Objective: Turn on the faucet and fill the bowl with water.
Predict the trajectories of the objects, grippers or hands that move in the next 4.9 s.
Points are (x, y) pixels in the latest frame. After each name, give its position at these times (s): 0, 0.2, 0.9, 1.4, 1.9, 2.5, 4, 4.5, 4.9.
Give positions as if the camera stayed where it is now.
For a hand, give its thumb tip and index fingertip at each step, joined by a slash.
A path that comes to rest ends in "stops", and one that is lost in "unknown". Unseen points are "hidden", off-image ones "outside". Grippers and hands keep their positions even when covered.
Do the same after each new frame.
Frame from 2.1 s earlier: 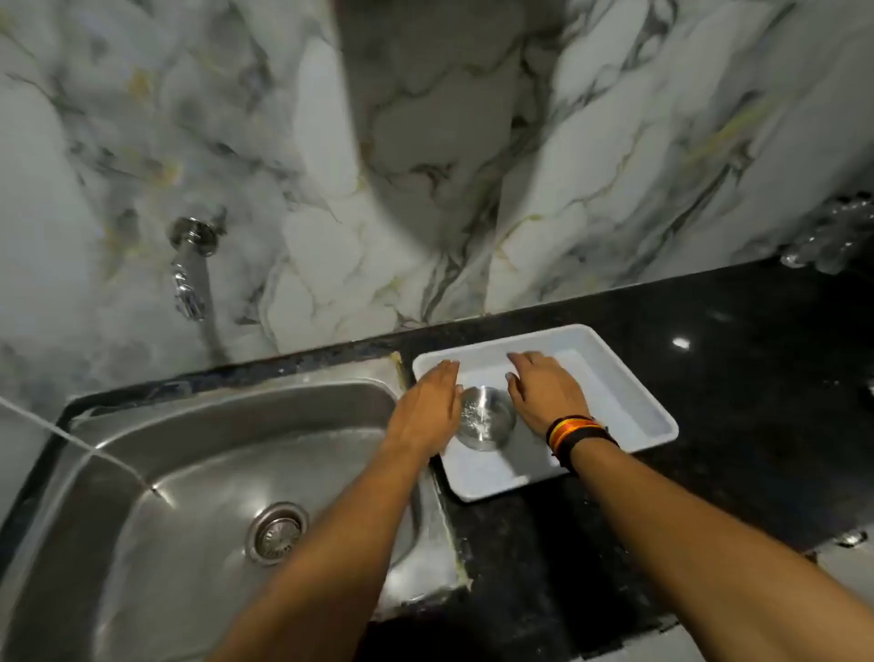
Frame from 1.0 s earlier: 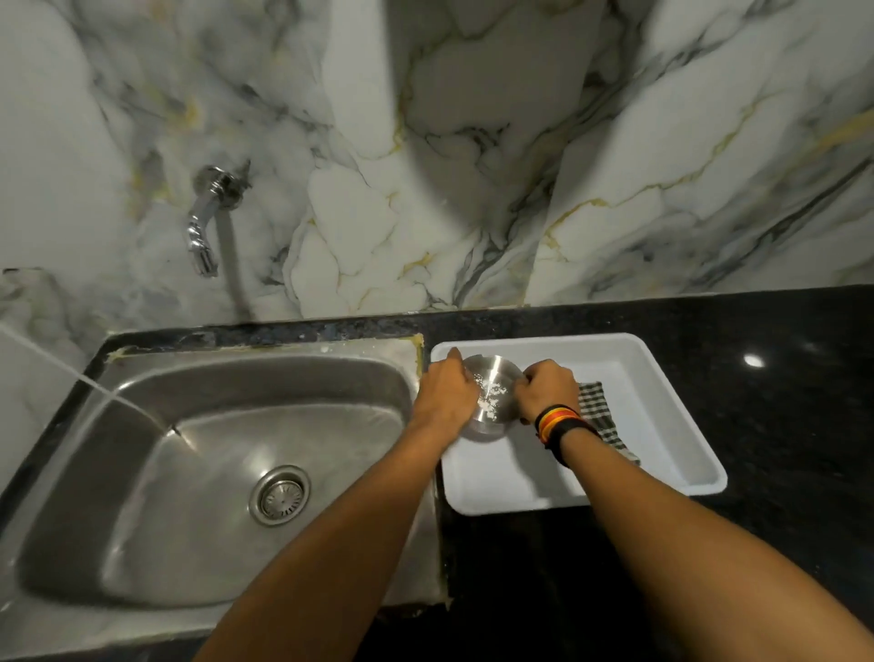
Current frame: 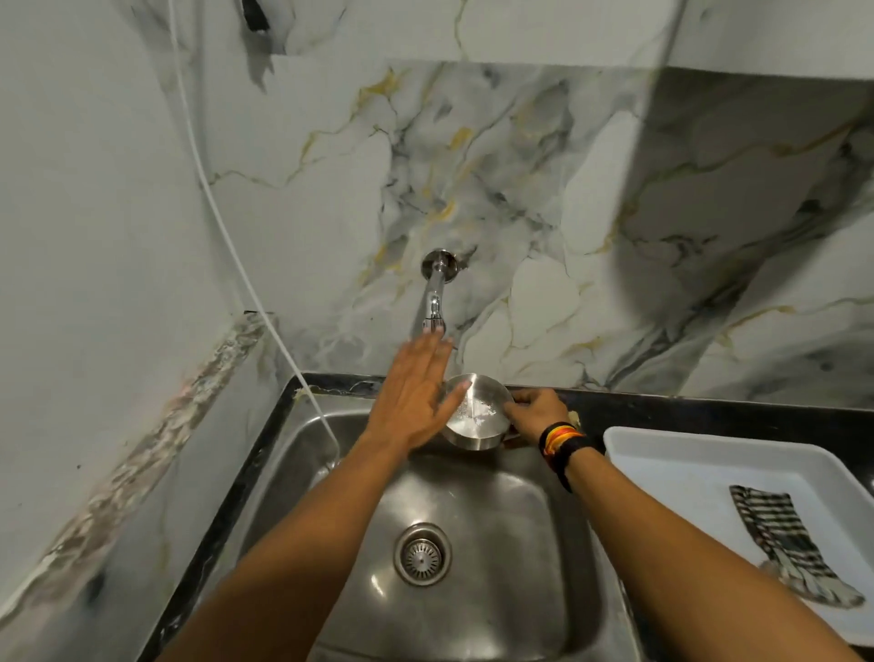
stainless steel bowl: (477, 411) (472, 402) (447, 389) (441, 392) (443, 393) (444, 397) (449, 404) (457, 413) (467, 425)
left hand: (468, 383)/(449, 331) (462, 335)/(435, 279) (447, 324)/(452, 270) (443, 322)/(454, 273) (442, 323)/(456, 274) (455, 318)/(454, 269) (456, 312)/(437, 263) (441, 326)/(426, 278) (447, 354)/(432, 303)
right hand: (501, 409)/(496, 410) (497, 403)/(492, 402) (463, 383)/(466, 392) (458, 386)/(466, 402) (472, 395)/(464, 393) (472, 396)/(464, 394) (479, 406)/(469, 404) (486, 415)/(476, 420) (500, 426)/(492, 430)

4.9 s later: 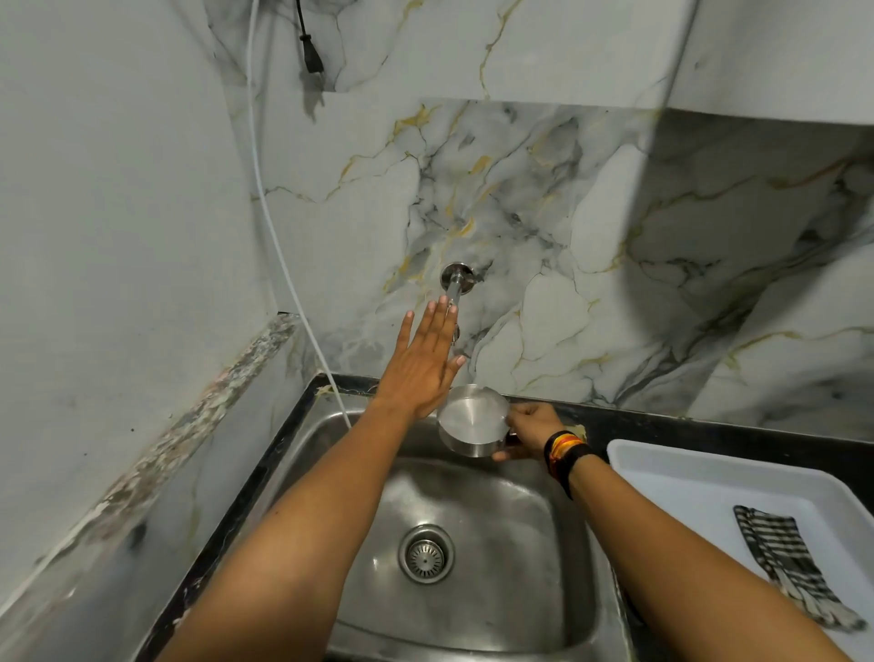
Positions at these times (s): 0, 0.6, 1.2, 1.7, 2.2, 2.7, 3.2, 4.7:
stainless steel bowl: (474, 420) (484, 441) (487, 432) (490, 434) (491, 429) (484, 439) (481, 443) (466, 441)
left hand: (459, 353)/(448, 307) (468, 332)/(461, 293) (464, 324)/(456, 281) stops
right hand: (505, 424)/(497, 428) (520, 448)/(505, 447) (517, 438)/(505, 428) (522, 438)/(509, 429) (521, 433)/(511, 426) (507, 455)/(509, 446) (515, 436)/(513, 428) (499, 444)/(496, 427)

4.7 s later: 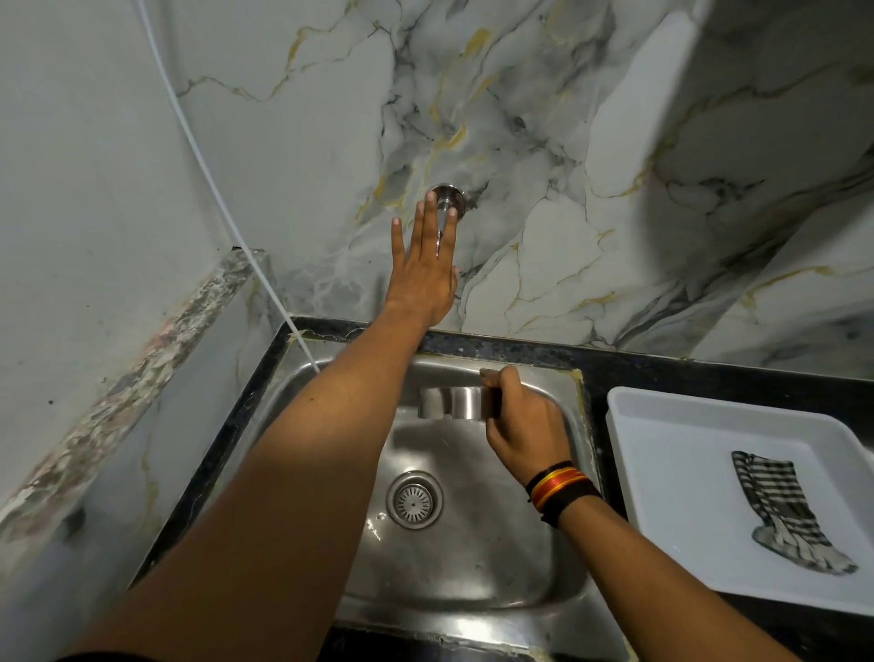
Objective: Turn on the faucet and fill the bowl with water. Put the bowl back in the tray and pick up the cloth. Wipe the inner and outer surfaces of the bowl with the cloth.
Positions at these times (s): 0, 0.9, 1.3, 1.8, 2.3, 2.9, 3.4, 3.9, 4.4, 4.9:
stainless steel bowl: (457, 403) (469, 388) (468, 386) (502, 379) (523, 384) (623, 410) (643, 435) (718, 476) (656, 430) (498, 419)
checkered cloth: (784, 512) (784, 512) (784, 512) (784, 512) (784, 512) (784, 512) (784, 512) (793, 494) (785, 456) (494, 439)
left hand: (454, 264)/(443, 206) (454, 265)/(444, 207) (454, 265)/(443, 207) (461, 284)/(459, 237) (505, 335)/(503, 354) (594, 373)/(590, 393) (616, 398)/(620, 410) (687, 433)/(689, 453) (632, 390)/(626, 408) (470, 383)/(472, 410)
right hand: (494, 406)/(491, 387) (510, 403)/(505, 373) (507, 407)/(506, 378) (526, 386)/(525, 397) (549, 375)/(549, 397) (710, 419)/(720, 389) (756, 502)/(781, 477) (785, 509)/(783, 484) (771, 428)/(761, 430) (513, 463)/(495, 437)

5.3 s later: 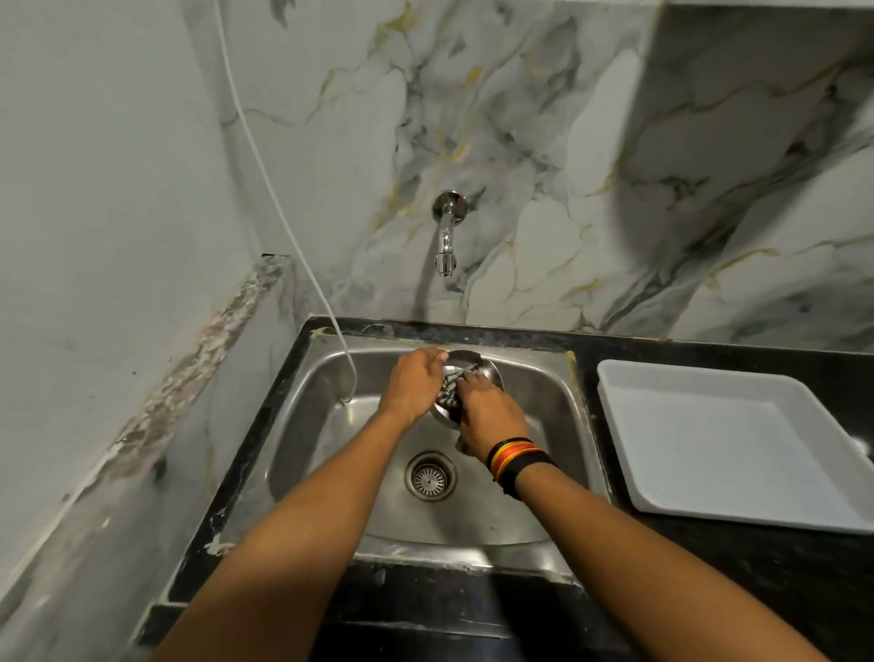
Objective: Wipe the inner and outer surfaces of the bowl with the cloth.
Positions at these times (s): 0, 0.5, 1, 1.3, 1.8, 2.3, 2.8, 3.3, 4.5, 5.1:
stainless steel bowl: (464, 384) (472, 367) (483, 375) (477, 381) (483, 375) (486, 365) (487, 374) (488, 380) (477, 379) (479, 381)
checkered cloth: (453, 390) (455, 396) (484, 396) (488, 381) (480, 405) (482, 399) (479, 421) (485, 433) (494, 374) (543, 355)
left hand: (442, 351)/(447, 365) (455, 332)/(457, 341) (470, 335)/(470, 350) (472, 336)/(474, 344) (470, 336)/(477, 333) (466, 329)/(474, 327) (472, 337)/(477, 335) (475, 346)/(480, 341) (475, 337)/(480, 337) (467, 341)/(470, 360)
right hand: (463, 433)/(461, 379) (473, 404)/(438, 380) (503, 413)/(473, 393) (496, 404)/(479, 364) (496, 423)/(495, 416) (509, 415)/(487, 383) (516, 455)/(473, 392) (501, 427)/(467, 404) (509, 398)/(482, 369) (557, 354)/(542, 329)

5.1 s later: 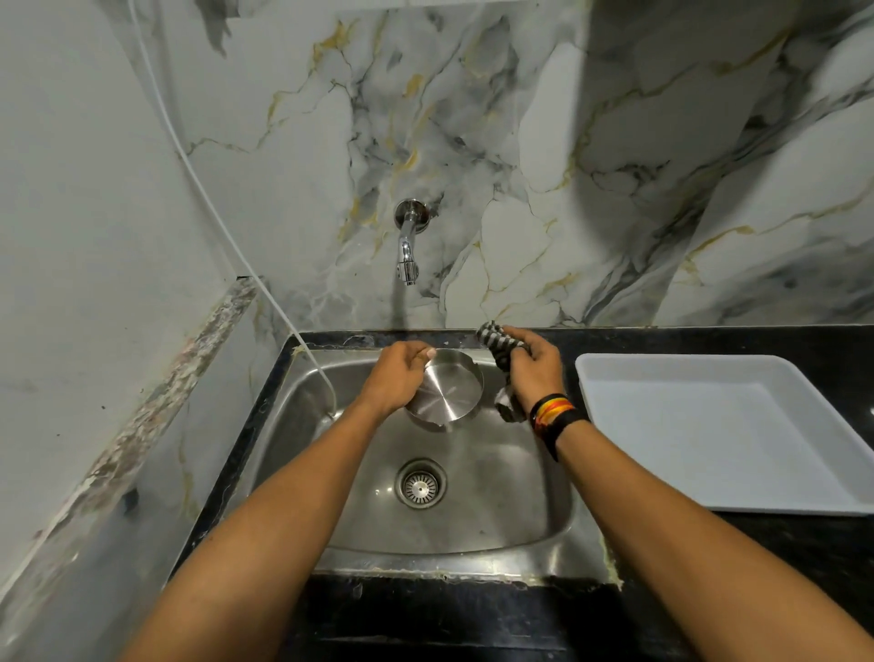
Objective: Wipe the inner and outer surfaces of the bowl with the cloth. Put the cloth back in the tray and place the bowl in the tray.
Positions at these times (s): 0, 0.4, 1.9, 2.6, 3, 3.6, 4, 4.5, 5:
stainless steel bowl: (444, 388) (443, 370) (436, 360) (417, 370) (453, 366) (535, 382) (532, 401) (516, 377) (583, 373)
checkered cloth: (501, 358) (480, 382) (449, 379) (459, 364) (535, 370) (756, 407) (764, 429) (782, 435) (782, 435)
left hand: (429, 349)/(434, 367) (418, 340)/(419, 354) (411, 337)/(412, 352) (400, 334)/(405, 354) (430, 329)/(434, 349) (512, 349)/(512, 372) (511, 369)/(512, 390) (488, 343)/(494, 364) (551, 340)/(553, 356)
right hand: (518, 355)/(503, 331) (481, 401)/(485, 352) (467, 454)/(450, 372) (468, 391)/(467, 334) (555, 371)/(537, 351) (770, 384)/(753, 383) (786, 414)/(788, 407) (564, 367)/(558, 379) (610, 378)/(609, 384)

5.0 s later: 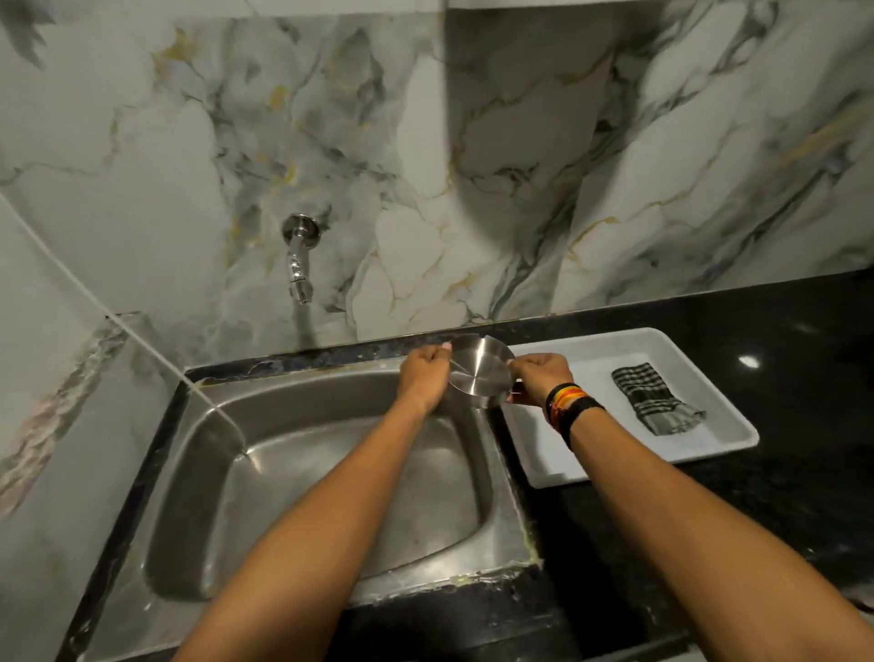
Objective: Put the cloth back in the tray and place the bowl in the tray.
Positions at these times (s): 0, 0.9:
stainless steel bowl: (481, 370) (558, 400)
left hand: (447, 342)/(451, 357) (541, 372)/(522, 365)
right hand: (506, 370)/(505, 377) (582, 393)/(581, 401)

